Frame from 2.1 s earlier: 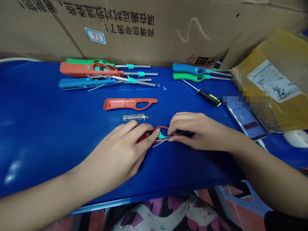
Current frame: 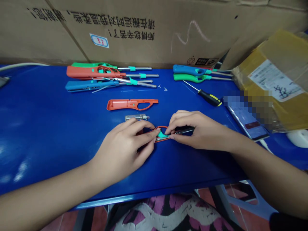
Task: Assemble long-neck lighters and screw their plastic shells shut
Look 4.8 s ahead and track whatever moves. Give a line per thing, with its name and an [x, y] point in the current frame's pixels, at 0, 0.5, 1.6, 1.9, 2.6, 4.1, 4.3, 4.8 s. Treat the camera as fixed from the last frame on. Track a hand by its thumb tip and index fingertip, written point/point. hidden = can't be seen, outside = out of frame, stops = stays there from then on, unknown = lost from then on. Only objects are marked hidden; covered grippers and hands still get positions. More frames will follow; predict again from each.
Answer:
clear gas tank: [137, 117] [137, 117] [137, 117] [137, 117] [138, 120] [150, 137] stops
left hand: [154, 139]/[161, 133] [152, 143]/[164, 133] [147, 140]/[153, 131] [147, 139]/[152, 132] [137, 123]/[139, 119] [146, 139]/[154, 137] stops
right hand: [173, 135]/[167, 137] [172, 134]/[169, 133] [177, 131]/[170, 129] [169, 135]/[164, 136] [167, 136]/[167, 139] stops

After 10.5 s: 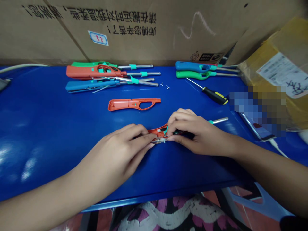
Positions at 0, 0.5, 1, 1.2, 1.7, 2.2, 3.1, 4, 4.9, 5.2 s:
orange long-neck lighter body: [164, 133] [164, 133] [164, 133] [164, 133] [164, 132] [165, 131] [166, 132] [167, 130] [168, 128] [169, 127]
clear gas tank: [156, 141] [156, 141] [156, 141] [156, 141] [156, 141] [158, 140] [157, 136] [152, 134] [153, 132] [153, 131]
right hand: [170, 138]/[170, 141] [169, 138]/[169, 141] [170, 138]/[170, 141] [169, 138]/[170, 141] [170, 138]/[170, 140] [171, 135]/[171, 139] [169, 135]/[171, 137] [174, 125]/[167, 118] [184, 127]/[174, 121] [185, 122]/[176, 116]

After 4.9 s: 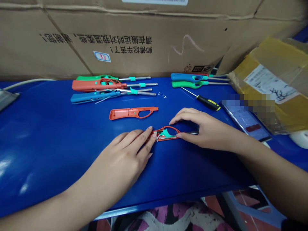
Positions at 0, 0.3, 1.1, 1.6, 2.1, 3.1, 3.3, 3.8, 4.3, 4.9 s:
orange long-neck lighter body: [166, 134] [166, 134] [166, 134] [158, 134] [159, 134] [160, 133] [159, 135] [168, 127] [166, 131] [165, 138]
orange plastic shell half: [133, 113] [133, 113] [144, 118] [152, 133] [152, 133] [154, 134] [153, 136] [160, 128] [157, 128] [158, 142]
left hand: [150, 152]/[159, 137] [146, 138]/[154, 125] [132, 126]/[134, 120] [149, 142]/[147, 129] [146, 141]/[149, 131] [148, 143]/[147, 137] [148, 144]/[151, 139] [149, 143]/[153, 130] [149, 130]/[141, 148] [152, 152]/[159, 137]
right hand: [181, 133]/[171, 127] [180, 128]/[172, 123] [177, 122]/[174, 109] [174, 138]/[174, 135] [174, 137]/[174, 136] [174, 134]/[170, 129] [174, 133]/[173, 131] [173, 130]/[172, 129] [169, 139]/[161, 123] [168, 146]/[162, 134]

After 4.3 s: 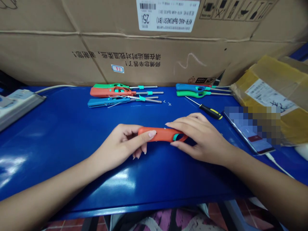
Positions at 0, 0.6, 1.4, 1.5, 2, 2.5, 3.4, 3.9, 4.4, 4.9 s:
orange long-neck lighter body: [171, 135] [169, 142] [172, 132] [171, 132] [171, 129] [170, 133] [171, 135] [172, 138] stops
orange plastic shell half: [163, 132] [163, 145] [164, 134] [163, 133] [165, 131] hidden hidden hidden hidden hidden
black and yellow screwdriver: [205, 109] [205, 109] [205, 109] [205, 109] [205, 109] [205, 109] [205, 109] [204, 99] [205, 97] [191, 108]
left hand: [157, 133]/[148, 148] [158, 153]/[164, 140] [153, 140]/[155, 139] [153, 139]/[153, 140] [155, 134]/[157, 129] [154, 138]/[156, 127] [152, 139]/[157, 131] [160, 104]/[163, 102] [170, 97]/[169, 92] [164, 110]/[158, 107]
right hand: [173, 142]/[166, 128] [172, 149]/[167, 138] [180, 137]/[178, 132] [180, 135]/[182, 134] [181, 129]/[183, 130] [177, 133]/[174, 133] [200, 109]/[202, 100] [203, 107]/[202, 106] [200, 104]/[200, 104] [190, 114]/[190, 116]

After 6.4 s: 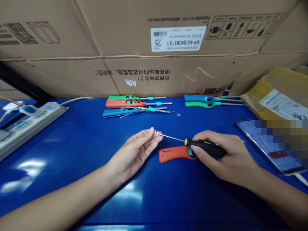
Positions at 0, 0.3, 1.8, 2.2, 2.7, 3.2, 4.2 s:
black and yellow screwdriver: [195, 144] [196, 144] [222, 124] [185, 142] [187, 149] stops
small silver screw: [158, 133] [159, 133] [163, 138] [151, 157] [160, 165] [160, 168] [161, 165]
left hand: [152, 131]/[154, 130] [152, 131]/[155, 132] [164, 165]/[167, 145] [163, 166]/[168, 154] [170, 169]/[169, 156] stops
right hand: [194, 147]/[193, 148] [195, 148]/[195, 150] [232, 110]/[227, 111] [187, 115]/[193, 124] [190, 129]/[193, 136] [187, 130]/[193, 138] [190, 130]/[192, 137]

